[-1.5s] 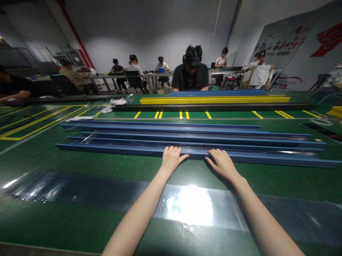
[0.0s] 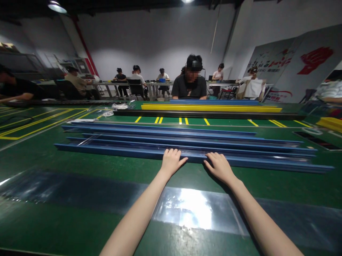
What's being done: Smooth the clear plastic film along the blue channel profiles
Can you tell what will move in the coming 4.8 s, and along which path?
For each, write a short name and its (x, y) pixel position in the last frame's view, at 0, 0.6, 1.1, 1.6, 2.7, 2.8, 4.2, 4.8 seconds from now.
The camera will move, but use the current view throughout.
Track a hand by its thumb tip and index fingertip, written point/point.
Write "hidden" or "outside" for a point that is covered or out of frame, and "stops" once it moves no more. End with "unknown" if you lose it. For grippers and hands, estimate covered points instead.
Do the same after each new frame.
left hand: (187, 158)/(179, 157) (187, 156)/(181, 157) (188, 158)/(182, 157) (179, 158)/(172, 154) (180, 158)/(173, 154) (180, 158)/(173, 154) (182, 160)/(176, 154) (181, 159)/(176, 156)
right hand: (206, 161)/(206, 159) (206, 161)/(206, 159) (205, 160)/(206, 159) (205, 160)/(207, 160) (185, 157)/(188, 157) (186, 157)/(189, 157) (193, 160)/(197, 157) (193, 159)/(197, 159)

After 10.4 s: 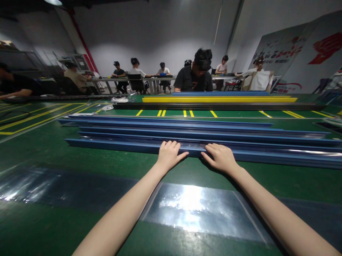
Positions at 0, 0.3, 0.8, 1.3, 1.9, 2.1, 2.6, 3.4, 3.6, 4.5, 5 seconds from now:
long blue channel profile with clear film: (203, 150) (203, 150) (203, 150) (205, 149) (215, 149) (220, 150) stops
left hand: (188, 153)/(179, 149) (188, 153)/(179, 149) (188, 153)/(179, 149) (188, 152)/(181, 149) (186, 152)/(186, 145) (187, 153)/(183, 144) (187, 154)/(183, 146) (187, 153)/(181, 149) stops
right hand: (202, 153)/(207, 153) (202, 153)/(207, 154) (202, 153)/(206, 154) (201, 151)/(206, 153) (215, 151)/(220, 153) (223, 152)/(230, 154) (222, 154)/(229, 153) (206, 156)/(204, 149) (206, 155)/(203, 149) stops

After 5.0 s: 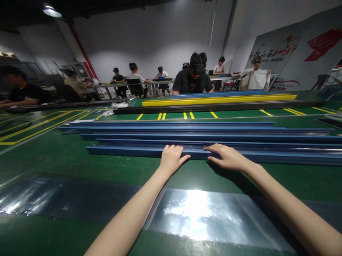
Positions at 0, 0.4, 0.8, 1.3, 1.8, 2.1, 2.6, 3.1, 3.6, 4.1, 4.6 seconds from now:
long blue channel profile with clear film: (224, 153) (224, 153) (224, 153) (223, 152) (223, 152) (223, 152) (223, 152) (223, 152) (224, 152) (237, 151) (238, 151)

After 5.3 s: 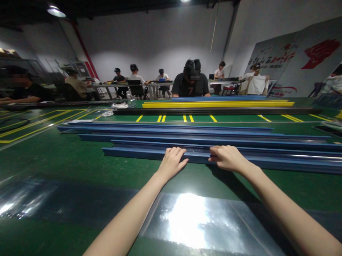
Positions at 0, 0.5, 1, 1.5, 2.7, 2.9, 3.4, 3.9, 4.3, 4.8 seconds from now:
right hand: (211, 157)/(214, 158) (208, 159)/(208, 158) (205, 160)/(200, 155) (205, 161)/(199, 154) (204, 162)/(200, 154) (204, 162)/(201, 155) (204, 162)/(201, 155) (204, 161)/(202, 155) (204, 161)/(202, 157) (201, 159)/(203, 158)

